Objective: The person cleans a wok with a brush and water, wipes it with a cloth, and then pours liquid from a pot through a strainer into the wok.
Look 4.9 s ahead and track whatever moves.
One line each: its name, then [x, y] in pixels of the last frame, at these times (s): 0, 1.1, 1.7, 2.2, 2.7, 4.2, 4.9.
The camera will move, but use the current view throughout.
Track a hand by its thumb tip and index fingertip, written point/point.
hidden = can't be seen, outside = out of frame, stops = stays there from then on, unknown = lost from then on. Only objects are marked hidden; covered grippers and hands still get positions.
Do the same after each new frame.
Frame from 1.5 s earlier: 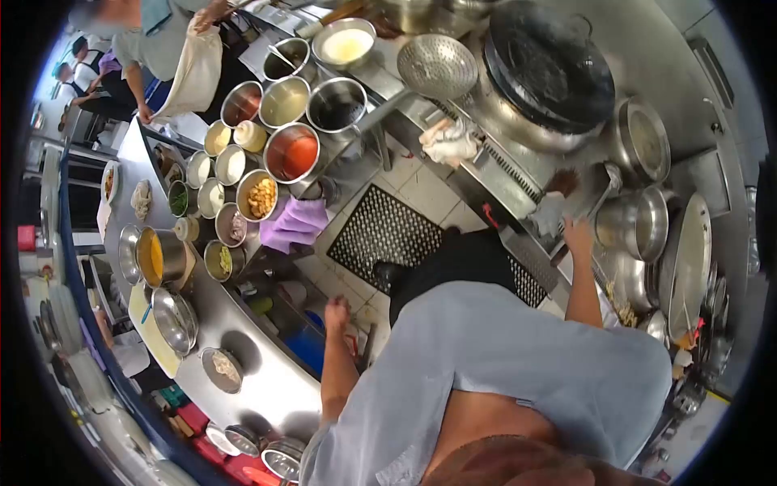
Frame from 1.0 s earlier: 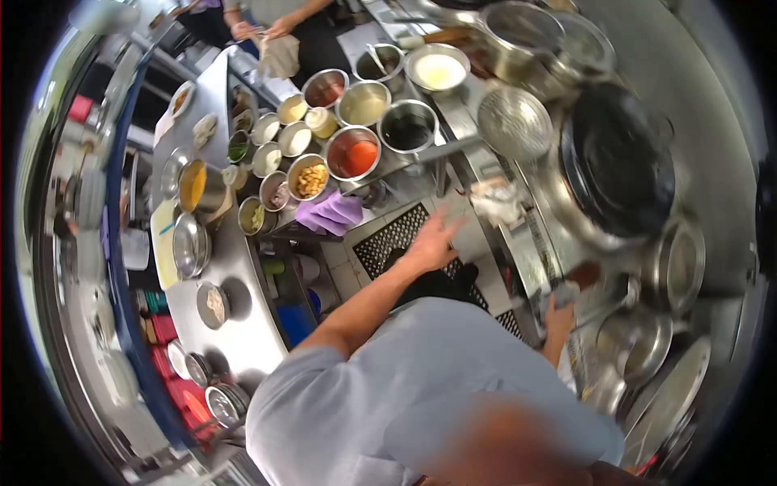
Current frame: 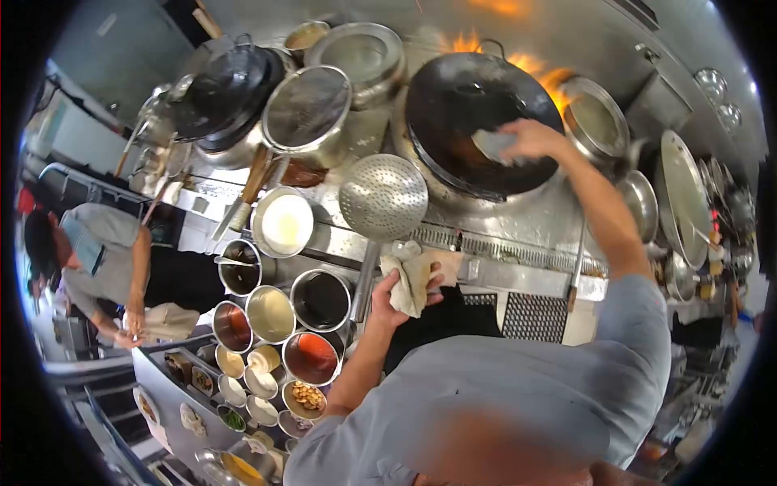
black wok: [483, 124] [484, 120] [479, 140] [479, 127] [506, 128] [465, 117] [480, 120]
bamboo wok brush with grey cloth wrap: [482, 147] [518, 88] [597, 145] [544, 285] [556, 273] [583, 266] [595, 244]
white cloth: [408, 275] [466, 194] [417, 193] [410, 169] [459, 162] [391, 152] [438, 184]
left hand: [393, 270]/[423, 259] [479, 189]/[465, 178] [433, 189]/[423, 180] [429, 171]/[427, 153] [487, 161]/[462, 132] [405, 149]/[402, 148] [454, 177]/[431, 169]
right hand: [510, 156]/[505, 134] [528, 112]/[527, 108] [603, 174]/[609, 159] [549, 308]/[542, 295] [567, 291]/[553, 286] [590, 293]/[581, 279] [602, 289]/[585, 266]

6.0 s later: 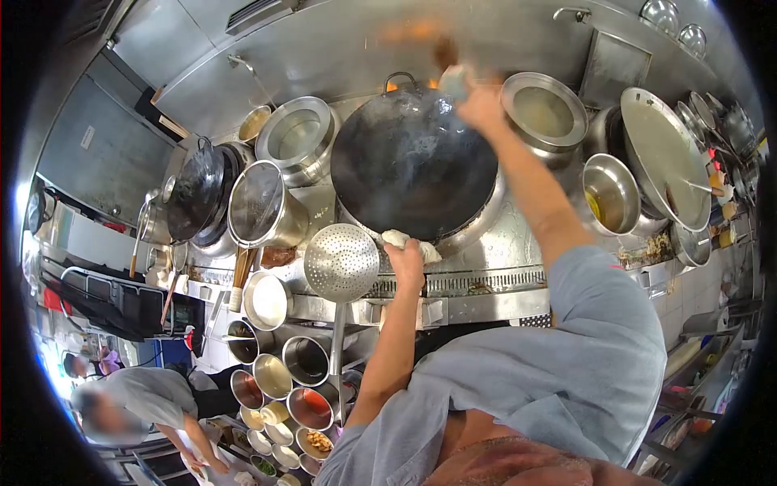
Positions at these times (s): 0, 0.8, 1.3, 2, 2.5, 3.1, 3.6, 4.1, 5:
black wok: [414, 164] [414, 160] [413, 159] [412, 161] [403, 163] [414, 157] [407, 154] [395, 153] [415, 161]
bamboo wok brush with grey cloth wrap: [450, 73] [431, 198] [466, 179] [519, 262] stops
white cloth: [412, 244] [412, 243] [412, 242] [375, 238] [344, 227] [342, 220] [335, 210] [339, 221] [406, 269]
long steel ladle: [563, 251] [563, 251] [563, 251] [554, 238] [569, 221] [532, 179] [567, 160] [557, 249] [553, 256]
left hand: [412, 240]/[398, 237] [412, 238]/[401, 237] [414, 237]/[402, 235] [380, 232]/[373, 230] [352, 222]/[347, 220] [349, 220]/[341, 218] [343, 211]/[337, 210] [345, 217]/[340, 216] [411, 260]/[418, 259]
right hand: [459, 122]/[463, 108] [451, 203]/[440, 184] [479, 191]/[480, 176] [544, 290]/[558, 267] [562, 280]/[565, 272] [568, 208]/[562, 185] [602, 215]/[602, 197] [560, 293]/[566, 280] [512, 290]/[528, 261]

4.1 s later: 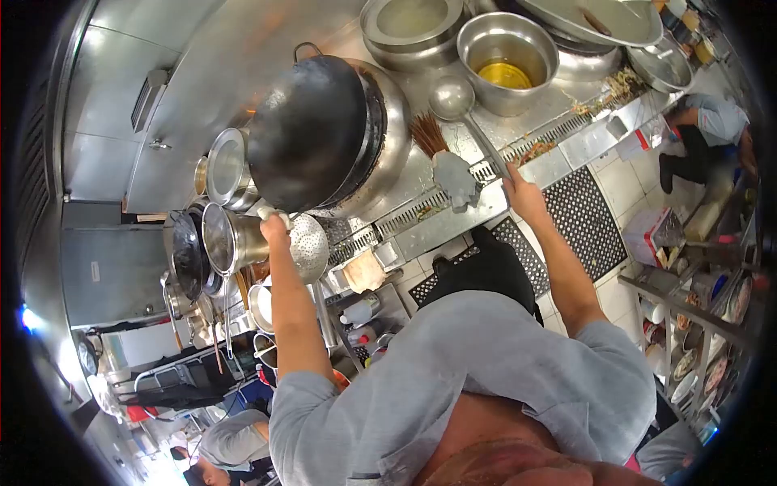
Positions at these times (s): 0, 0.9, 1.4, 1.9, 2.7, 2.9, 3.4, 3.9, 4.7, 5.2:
white cloth: [274, 217] [318, 233] [235, 340] [354, 431] [295, 389] [269, 359] [224, 283] [228, 270] [195, 247] [184, 195]
wire mesh strainer: [218, 239] [218, 239] [218, 239] [204, 248] [178, 264] [177, 225] [207, 196] [212, 209] [210, 182] [253, 159]
steel pot of dark oil: [238, 241] [238, 241] [238, 241] [238, 241] [238, 241] [238, 241] [232, 242] [236, 237] [220, 223] [220, 196]
left hand: [275, 212]/[275, 213] [313, 224]/[322, 220] [239, 349]/[219, 316] [345, 443]/[341, 417] [285, 392]/[291, 377] [258, 364]/[265, 346] [209, 280]/[224, 279] [224, 265]/[229, 265] [194, 241]/[196, 240] [181, 191]/[177, 184]
right hand: [504, 183]/[508, 165] [446, 202]/[450, 165] [437, 336]/[453, 318] [227, 319]/[237, 327] [252, 287]/[255, 288] [253, 256]/[254, 255] [275, 235]/[278, 230] [266, 248]/[269, 242] [290, 243]/[294, 247] [332, 232]/[336, 238]

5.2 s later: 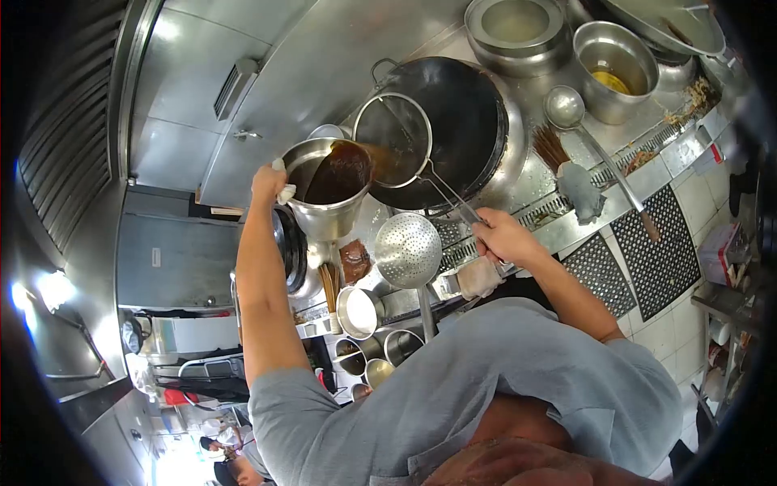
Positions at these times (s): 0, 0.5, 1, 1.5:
white cloth: [283, 182] [295, 159] [313, 137] [332, 132]
wire mesh strainer: [392, 140] [431, 137] [452, 124] [432, 120]
steel pot of dark oil: [324, 187] [332, 174] [343, 162] [356, 154]
left hand: [282, 176]/[275, 170] [293, 155]/[288, 145] [313, 134]/[310, 129] [330, 124]/[329, 120]
right hand: [476, 227]/[477, 233] [484, 228]/[481, 231] [493, 225]/[492, 230] [496, 220]/[494, 227]

